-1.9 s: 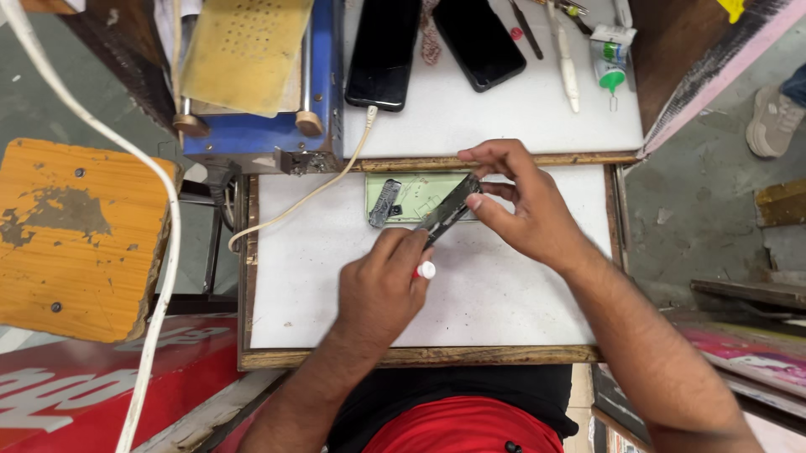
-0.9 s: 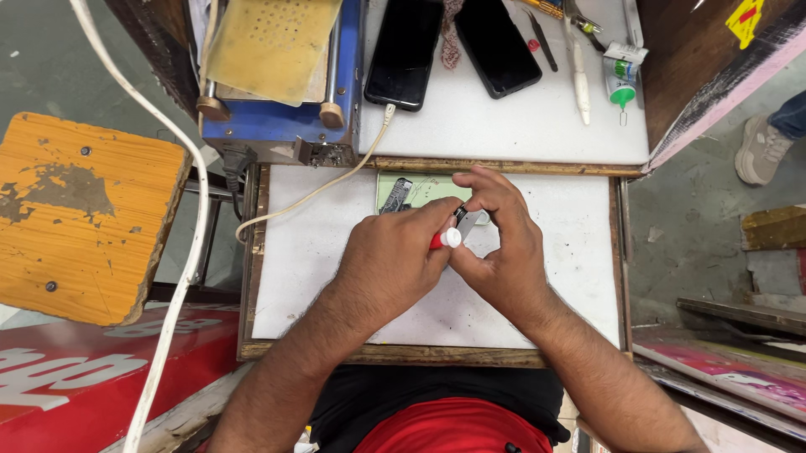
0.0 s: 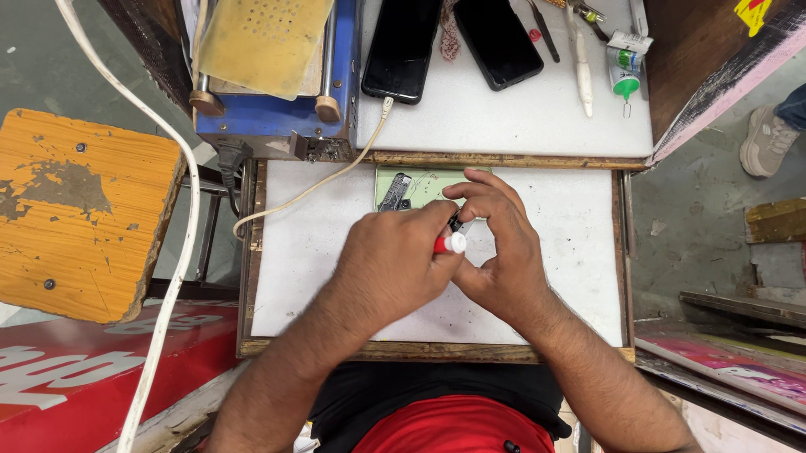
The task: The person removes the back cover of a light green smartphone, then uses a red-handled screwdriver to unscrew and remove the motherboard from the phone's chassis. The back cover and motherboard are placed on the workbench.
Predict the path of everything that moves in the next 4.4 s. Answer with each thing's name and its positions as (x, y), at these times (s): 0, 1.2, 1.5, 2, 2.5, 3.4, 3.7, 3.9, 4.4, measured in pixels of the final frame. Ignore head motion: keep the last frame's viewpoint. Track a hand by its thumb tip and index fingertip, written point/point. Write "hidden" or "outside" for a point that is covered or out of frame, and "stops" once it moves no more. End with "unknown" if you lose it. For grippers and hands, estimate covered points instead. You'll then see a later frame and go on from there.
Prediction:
opened smartphone chassis with exposed battery and circuit board: (456, 228) (473, 251) (492, 231) (515, 250) (532, 265) (471, 265) (456, 281) (451, 282) (445, 283)
red-handled screwdriver with white cap: (442, 245) (444, 238) (434, 204) (368, 203) (360, 243) (357, 256) (334, 250) (318, 260) (318, 260)
black motherboard cover plate with grey foil: hidden (478, 201) (465, 180) (413, 199) (408, 207) (408, 197) stops
left hand: (455, 248)/(445, 222) (470, 228)/(469, 203) (452, 202)/(450, 180) (390, 193)/(389, 197) (387, 220)/(384, 202) (367, 258)/(360, 239) (341, 265)/(330, 235) (392, 300)/(386, 255) (413, 326)/(413, 274)
right hand: (441, 237)/(460, 218) (496, 223)/(488, 197) (535, 202)/(521, 174) (578, 236)/(566, 216) (592, 271)/(582, 228) (528, 280)/(526, 236) (507, 283)/(492, 249) (531, 273)/(517, 245) (593, 235)/(589, 222)

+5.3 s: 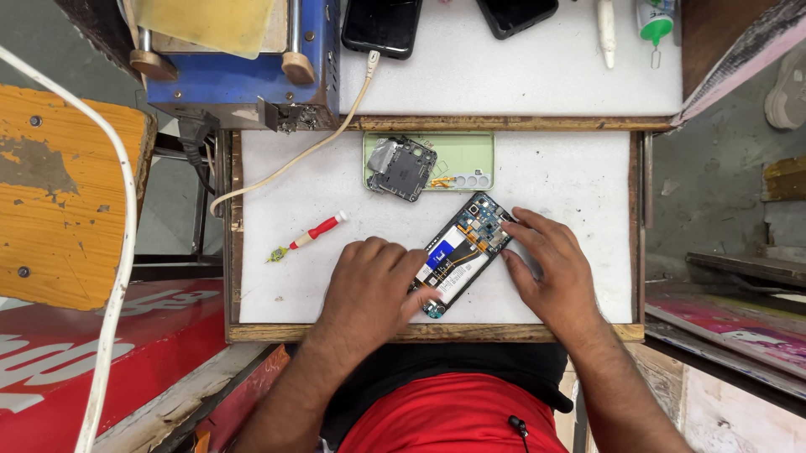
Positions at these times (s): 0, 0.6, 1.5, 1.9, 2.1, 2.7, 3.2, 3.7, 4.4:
left hand: (434, 299)/(421, 260) (454, 240)/(468, 231) (441, 257)/(448, 234) (419, 304)/(418, 265) stops
right hand: (506, 258)/(507, 224) (525, 244)/(519, 220) (517, 247)/(511, 228) (518, 252)/(514, 230) (541, 238)/(521, 195) (524, 239)/(500, 197) (545, 209)/(506, 192) (555, 239)/(518, 212) (522, 259)/(486, 228)

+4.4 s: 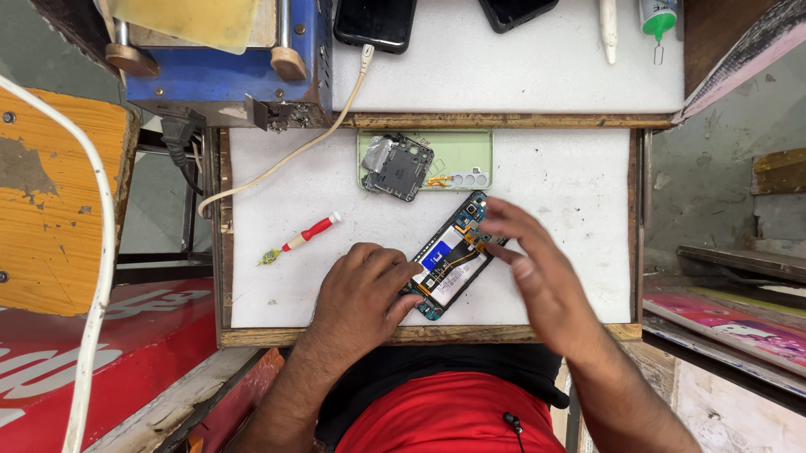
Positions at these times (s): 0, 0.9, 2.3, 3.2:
opened smartphone chassis with exposed battery and circuit board: (453, 257) (478, 240) (497, 223) (498, 220)
left hand: (419, 305)/(414, 266) (457, 303)/(464, 249) (451, 290)/(434, 246) (450, 287)/(436, 245)
right hand: (522, 260)/(484, 226) (585, 232)/(589, 217) (458, 266)/(465, 255) (460, 264)/(467, 250)

